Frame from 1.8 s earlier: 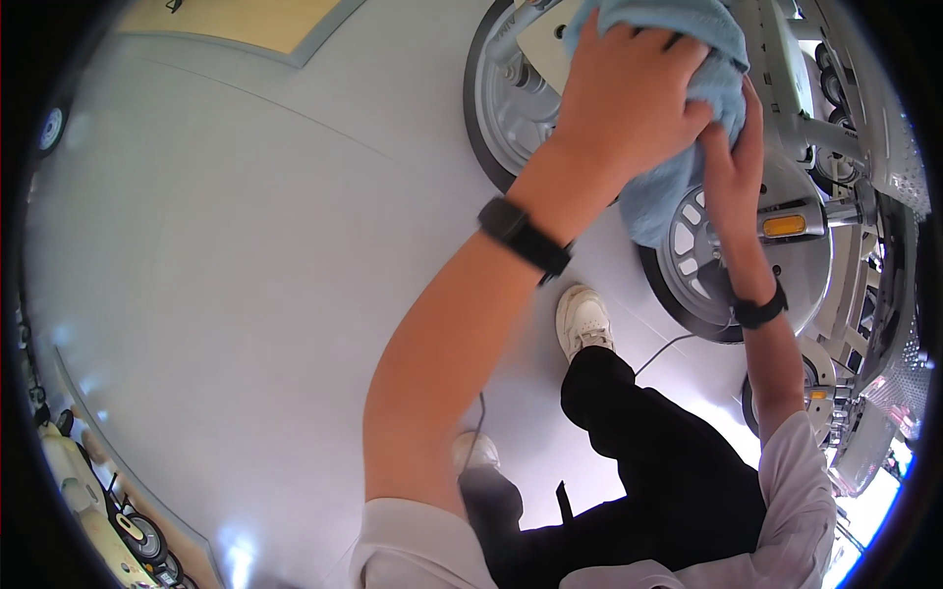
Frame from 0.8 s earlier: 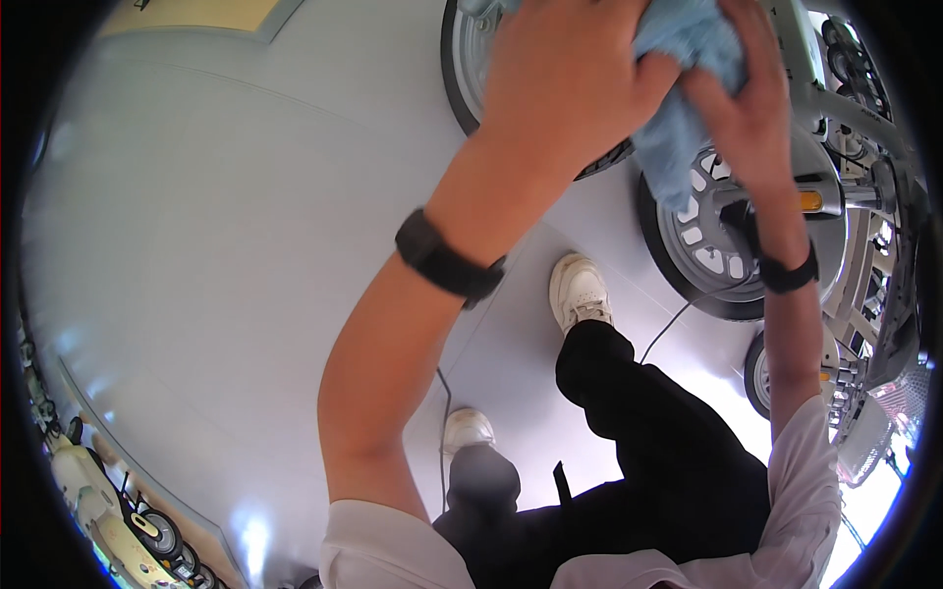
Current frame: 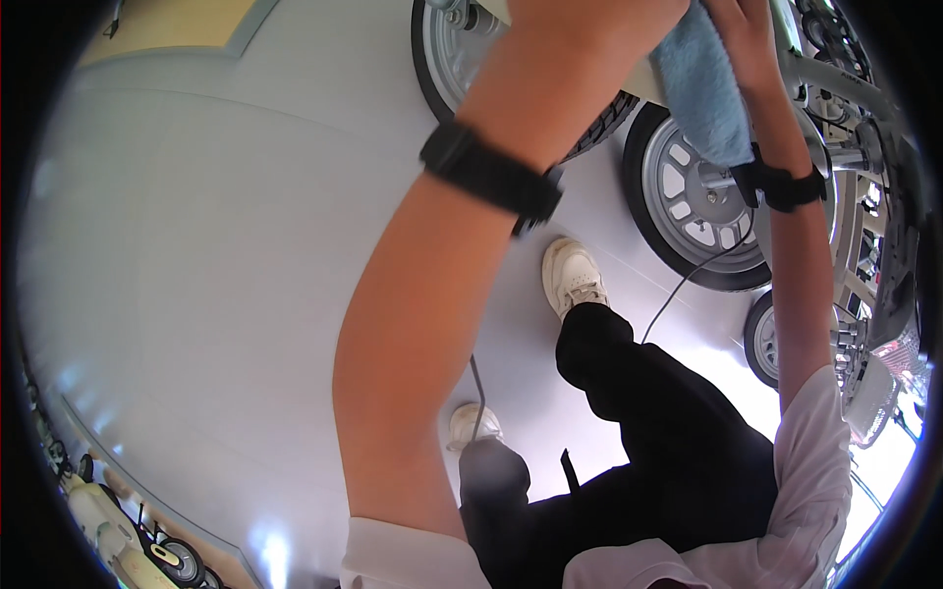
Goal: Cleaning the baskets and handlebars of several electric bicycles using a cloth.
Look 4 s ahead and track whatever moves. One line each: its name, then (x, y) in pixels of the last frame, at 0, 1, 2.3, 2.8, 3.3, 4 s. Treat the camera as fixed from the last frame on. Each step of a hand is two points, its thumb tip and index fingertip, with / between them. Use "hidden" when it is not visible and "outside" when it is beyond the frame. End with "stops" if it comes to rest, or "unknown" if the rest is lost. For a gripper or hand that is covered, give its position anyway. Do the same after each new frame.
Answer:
light blue cloth: (701, 85) (634, 91) hidden (603, 149) (634, 128) (653, 99)
left hand: outside (632, 21)/outside unknown
right hand: outside (670, 52)/outside unknown

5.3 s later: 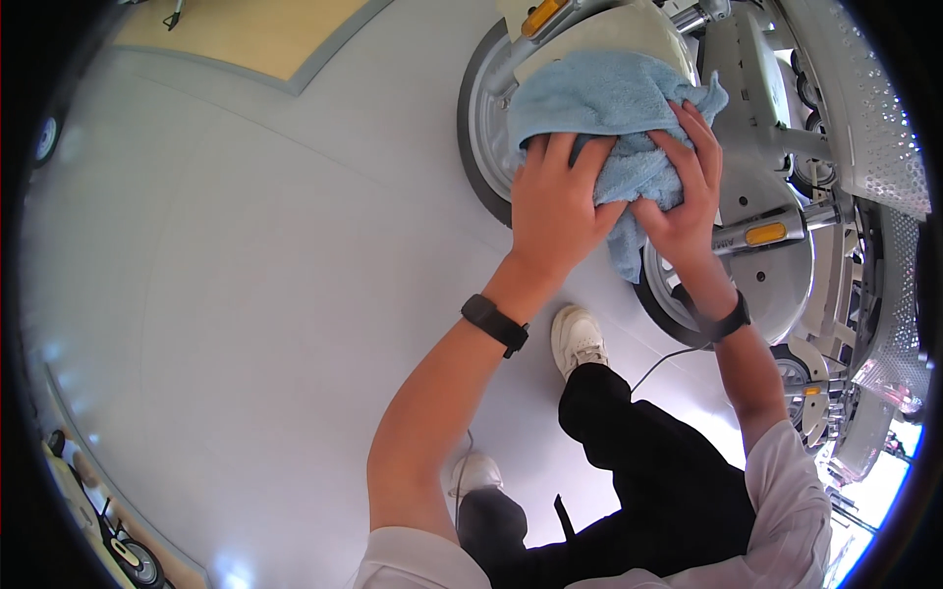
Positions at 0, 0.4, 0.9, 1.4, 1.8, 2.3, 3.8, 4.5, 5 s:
left hand: (615, 182)/(612, 128) (596, 172)/(600, 125) unknown

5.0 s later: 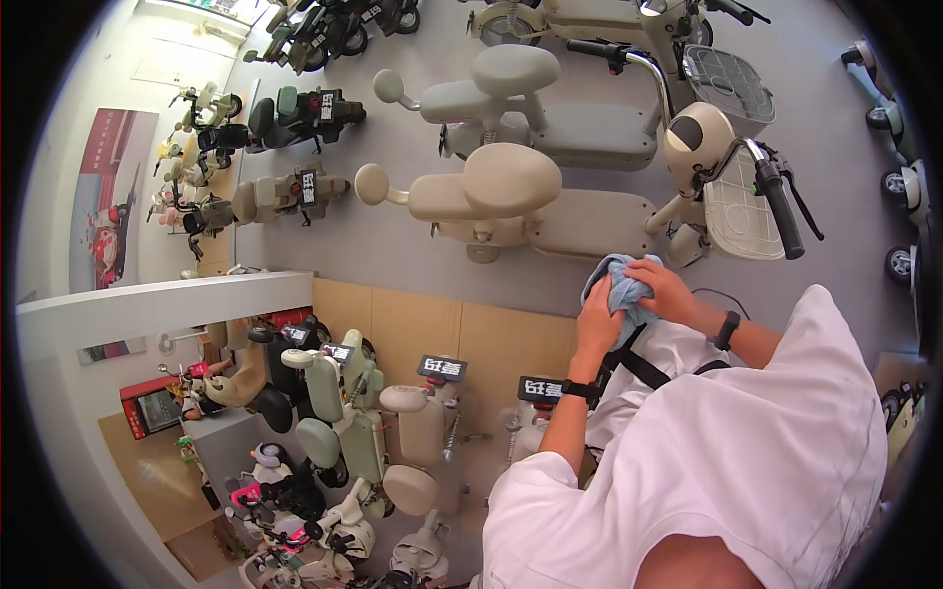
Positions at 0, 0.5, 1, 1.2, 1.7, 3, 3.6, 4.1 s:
light blue cloth: (622, 286) (491, 242) (526, 176) (530, 181) (487, 172) (530, 173) (505, 205) (518, 187)
left hand: (622, 307)/(611, 272) (487, 260)/(473, 230) (521, 194)/(522, 164) (521, 206)/(522, 178) (464, 198)/(464, 175) (531, 157)/(529, 150) (484, 233)/(490, 209) (505, 211)/(511, 188)
right hand: (642, 297)/(627, 270) (507, 252)/(488, 226) (537, 196)/(530, 167) (528, 209)/(530, 182) (466, 195)/(468, 171) (537, 166)/(541, 158) (503, 222)/(504, 204) (518, 207)/(520, 188)

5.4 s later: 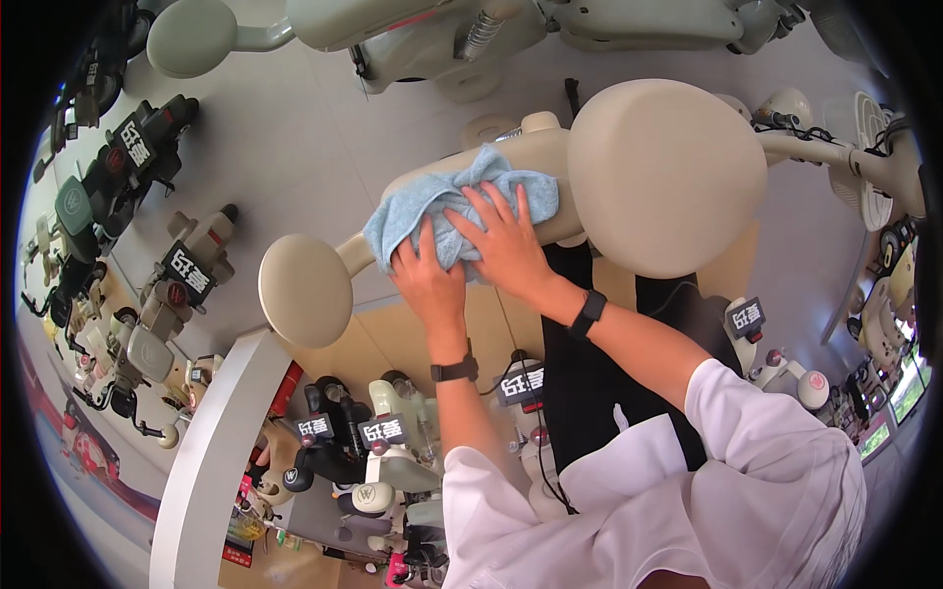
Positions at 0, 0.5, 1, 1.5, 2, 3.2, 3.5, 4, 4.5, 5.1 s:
light blue cloth: (445, 211) (536, 164) (441, 209) (485, 193) (506, 195) (297, 274) (343, 337) (566, 273) (655, 163) (674, 175)
left hand: (452, 250)/(429, 215) (575, 205)/(573, 160) (449, 249)/(425, 211) (508, 230)/(491, 190) (503, 233)/(500, 197) (308, 287)/(296, 245) (368, 358)/(347, 334) (592, 292)/(560, 242) (649, 206)/(621, 150) (684, 218)/(661, 178)
right hand: (476, 248)/(452, 209) (577, 216)/(589, 179) (470, 256)/(451, 214) (522, 236)/(517, 195) (526, 231)/(525, 194) (316, 302)/(281, 250) (355, 396)/(326, 351) (583, 343)/(598, 289) (651, 219)/(663, 159) (690, 233)/(690, 198)

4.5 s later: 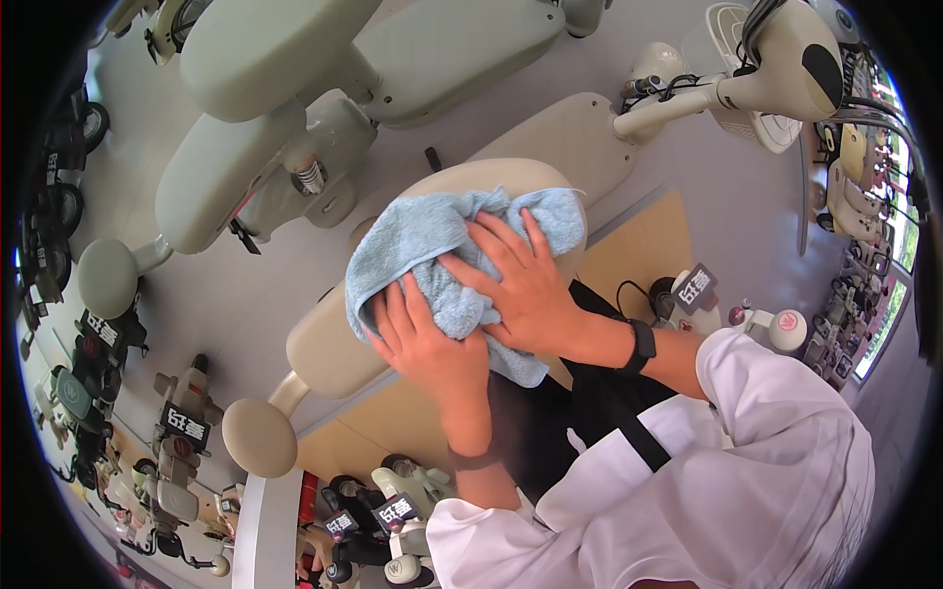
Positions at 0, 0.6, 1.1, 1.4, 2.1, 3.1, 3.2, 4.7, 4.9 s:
light blue cloth: (449, 258) (470, 261) (640, 169) (580, 148) (558, 120) (587, 170) (583, 177) (586, 237) (634, 239)
left hand: (461, 298)/(408, 268) (501, 293)/(454, 274) (651, 195)/(645, 167) (591, 174)/(589, 145) (566, 151)/(558, 120) (584, 203)/(582, 171) (580, 211)/(579, 180) (597, 276)/(579, 247) (644, 290)/(628, 264)
right hand: (471, 307)/(449, 256) (512, 303)/(489, 279) (662, 198)/(662, 175) (606, 182)/(600, 153) (576, 157)/(567, 131) (597, 209)/(593, 181) (595, 217)/(589, 189) (607, 263)/(598, 240) (640, 283)/(645, 254)

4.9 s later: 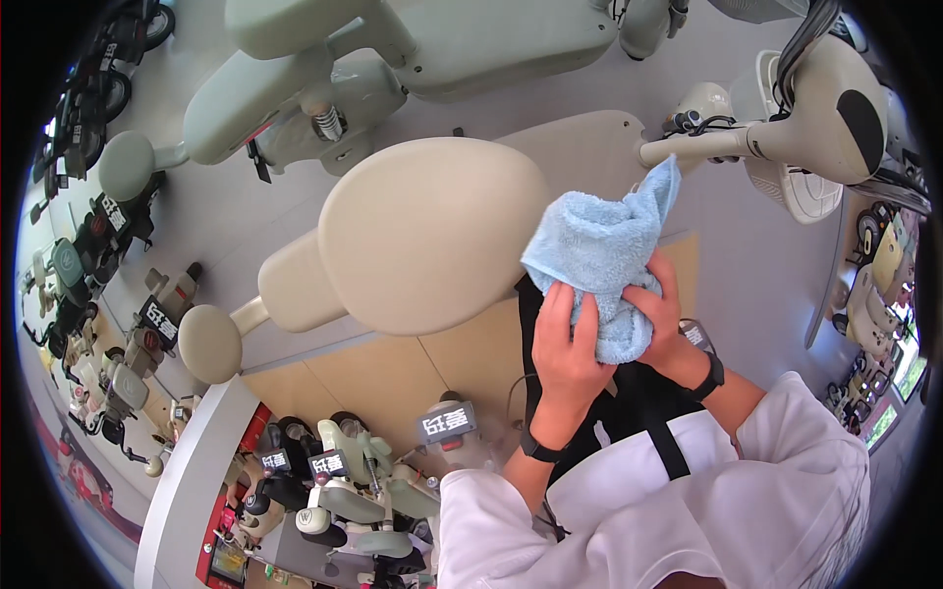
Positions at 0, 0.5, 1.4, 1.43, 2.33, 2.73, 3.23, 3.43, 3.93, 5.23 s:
light blue cloth: (601, 258) (421, 224) hidden hidden (917, 317) (909, 358) (910, 351) (912, 317) (851, 201) (801, 122)
left hand: (601, 316)/(584, 281) (456, 299)/(438, 268) unknown
right hand: (597, 306)/(607, 276) (471, 284)/(443, 254) unknown

